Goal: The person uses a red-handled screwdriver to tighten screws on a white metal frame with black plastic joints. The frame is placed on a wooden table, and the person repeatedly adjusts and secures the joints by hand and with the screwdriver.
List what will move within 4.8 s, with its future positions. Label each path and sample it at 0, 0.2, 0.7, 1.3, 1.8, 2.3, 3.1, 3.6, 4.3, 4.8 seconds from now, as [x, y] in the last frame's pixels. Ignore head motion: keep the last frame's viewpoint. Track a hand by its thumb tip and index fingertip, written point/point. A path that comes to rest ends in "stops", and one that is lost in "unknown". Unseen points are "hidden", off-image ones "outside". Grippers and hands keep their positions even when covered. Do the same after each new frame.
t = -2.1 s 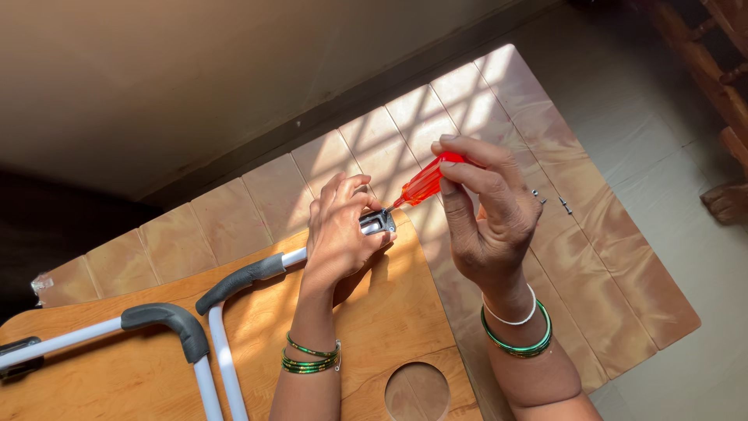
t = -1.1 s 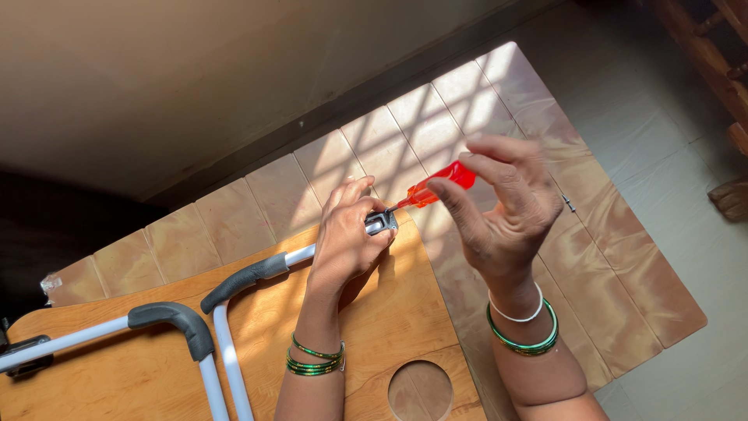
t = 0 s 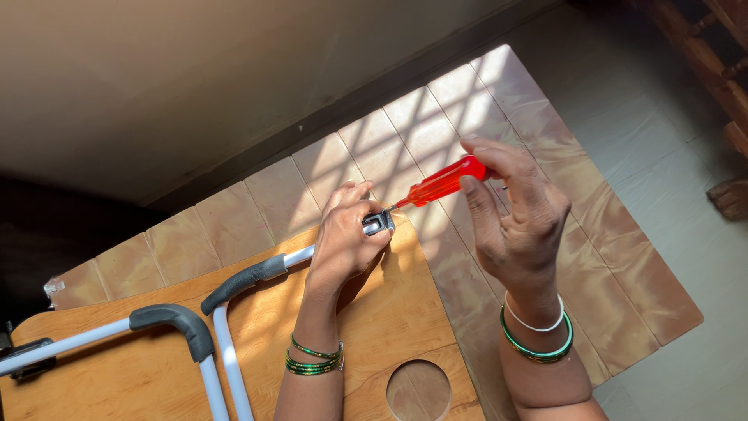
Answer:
red-handled screwdriver: [435, 187] [422, 192] [431, 192] [387, 202] [383, 194] [387, 196] [357, 193] [382, 176] [396, 180] [396, 192]
left hand: [385, 233]/[382, 213] [385, 234]/[381, 213] [394, 234]/[373, 211] [396, 229]/[377, 209] [394, 227]/[376, 212] [395, 226]/[380, 210] [387, 219]/[370, 195] [399, 221]/[378, 196] [392, 226]/[374, 209] [395, 226]/[376, 201]
right hand: [461, 170]/[474, 151] [439, 189]/[443, 175] [441, 175]/[453, 154] [401, 193]/[386, 188] [379, 196]/[383, 181] [373, 185]/[401, 164] [333, 207]/[330, 140] [367, 182]/[363, 141] [362, 180]/[399, 166] [361, 197]/[404, 180]

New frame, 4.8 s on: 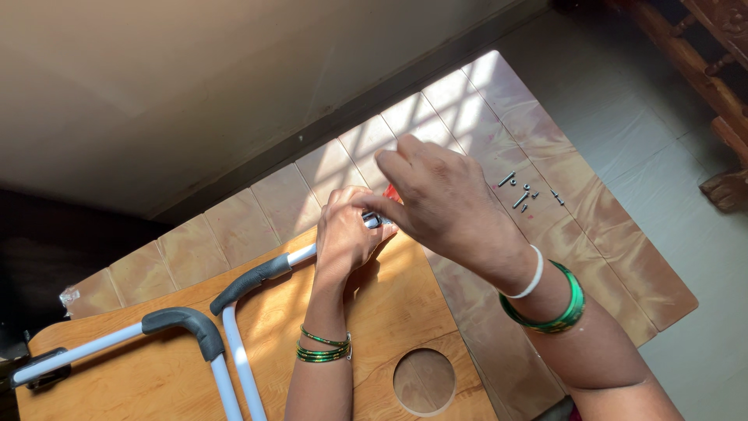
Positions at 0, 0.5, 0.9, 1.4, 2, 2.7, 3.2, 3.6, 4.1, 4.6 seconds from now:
red-handled screwdriver: [393, 192] [391, 188] [388, 192] [388, 186] [388, 178] [406, 194] [401, 177] [400, 203] [410, 185] [443, 173]
right hand: [360, 198]/[399, 181] [371, 196]/[391, 177] [385, 178]/[388, 167] [386, 185]/[383, 172] [375, 191]/[392, 166] [400, 179]/[401, 166] [384, 180]/[401, 156] [375, 186]/[402, 158] [406, 170]/[414, 159] [439, 168]/[458, 156]

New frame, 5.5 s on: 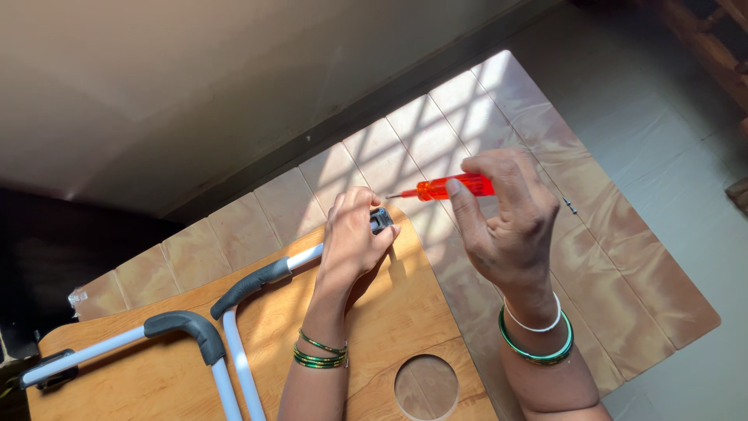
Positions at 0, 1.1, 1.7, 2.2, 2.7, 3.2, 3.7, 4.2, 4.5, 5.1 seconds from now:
red-handled screwdriver: [442, 188] [439, 188] [448, 185] [444, 186] [438, 191] [436, 193] [417, 201] [403, 189] [400, 189] [409, 183]
left hand: [395, 230]/[378, 210] [396, 233]/[375, 213] [394, 240]/[368, 226] [392, 238]/[364, 222] [389, 236]/[366, 225] [389, 236]/[367, 225] [387, 236]/[366, 225] [386, 238]/[369, 222] [387, 237]/[376, 219] [385, 234]/[370, 224]
right hand: [453, 181]/[468, 166] [443, 178]/[461, 162] [448, 178]/[468, 159] [445, 180]/[465, 159] [439, 185]/[459, 166] [437, 188]/[456, 166] [416, 195]/[416, 170] [398, 173]/[417, 144] [407, 184]/[411, 155] [426, 184]/[432, 161]

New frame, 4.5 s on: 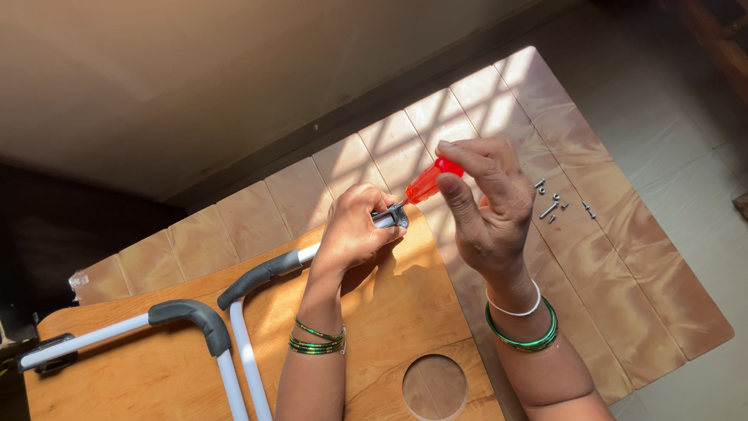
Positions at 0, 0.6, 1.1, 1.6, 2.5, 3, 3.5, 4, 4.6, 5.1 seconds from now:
red-handled screwdriver: [428, 181] [439, 175] [447, 171] [459, 175] [420, 170] [432, 174] [433, 190] [436, 200] [413, 198] hidden
left hand: [401, 231]/[390, 212] [398, 228]/[384, 217] [400, 229]/[380, 218] [399, 230]/[380, 217] [406, 226]/[388, 212] [405, 219]/[394, 200] [402, 218]/[395, 203] [401, 216]/[394, 199] [403, 221]/[385, 204] [405, 221]/[388, 202]
right hand: [435, 176]/[441, 147] [458, 177]/[464, 153] [465, 160]/[470, 147] [486, 156]/[494, 142] [403, 167]/[443, 153] [419, 181]/[430, 156] [419, 199]/[428, 176] [444, 203]/[449, 198] [391, 177]/[416, 154] [377, 180]/[402, 159]

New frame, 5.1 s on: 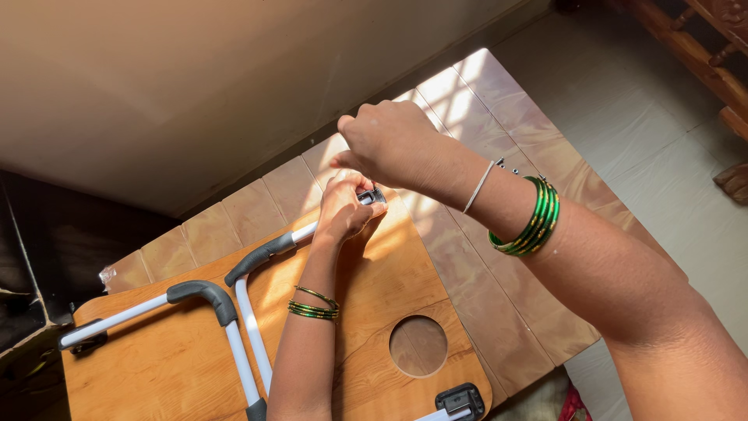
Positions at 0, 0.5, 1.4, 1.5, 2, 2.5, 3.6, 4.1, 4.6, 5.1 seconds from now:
red-handled screwdriver: hidden hidden hidden hidden [375, 174] [380, 173] [388, 182] [389, 182] [388, 182] [421, 192]
left hand: [385, 207]/[369, 192] [382, 207]/[371, 195] [382, 206]/[372, 193] [383, 207]/[373, 195] [382, 209]/[372, 193] [382, 208]/[363, 184] [382, 214]/[353, 176] [382, 214]/[352, 176] [372, 213]/[346, 175] [366, 209]/[345, 175]
right hand: [349, 164]/[371, 145] [354, 162]/[362, 149] [369, 184]/[358, 158] [364, 179]/[354, 167] [377, 169]/[369, 168] [375, 161]/[374, 144] [388, 176]/[397, 168] [387, 178]/[394, 168] [388, 176]/[394, 167] [427, 185]/[437, 176]

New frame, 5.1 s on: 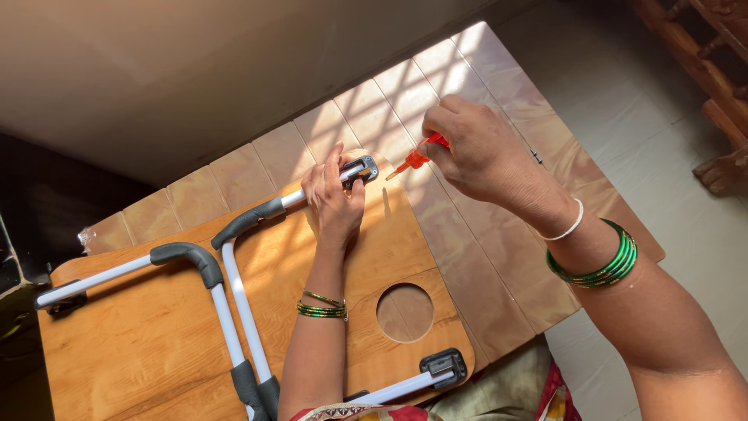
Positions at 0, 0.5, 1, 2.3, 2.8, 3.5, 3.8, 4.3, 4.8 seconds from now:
red-handled screwdriver: [418, 156] [427, 160] [408, 152] [405, 152] [392, 152] [388, 132] [380, 142] [367, 159] [363, 164]
left hand: [359, 181]/[340, 145] [358, 183]/[339, 148] [364, 188]/[338, 142] [361, 190]/[338, 142] [363, 190]/[338, 142] [370, 186]/[351, 151] [370, 190]/[354, 166] [373, 191]/[361, 160] [375, 198]/[363, 162]
right hand: [424, 149]/[435, 140] [433, 152]/[447, 150] [414, 145]/[424, 139] [407, 148]/[416, 138] [387, 144]/[396, 134] [387, 106]/[393, 86] [329, 165]/[319, 149] [343, 124]/[362, 120] [338, 148]/[348, 131]

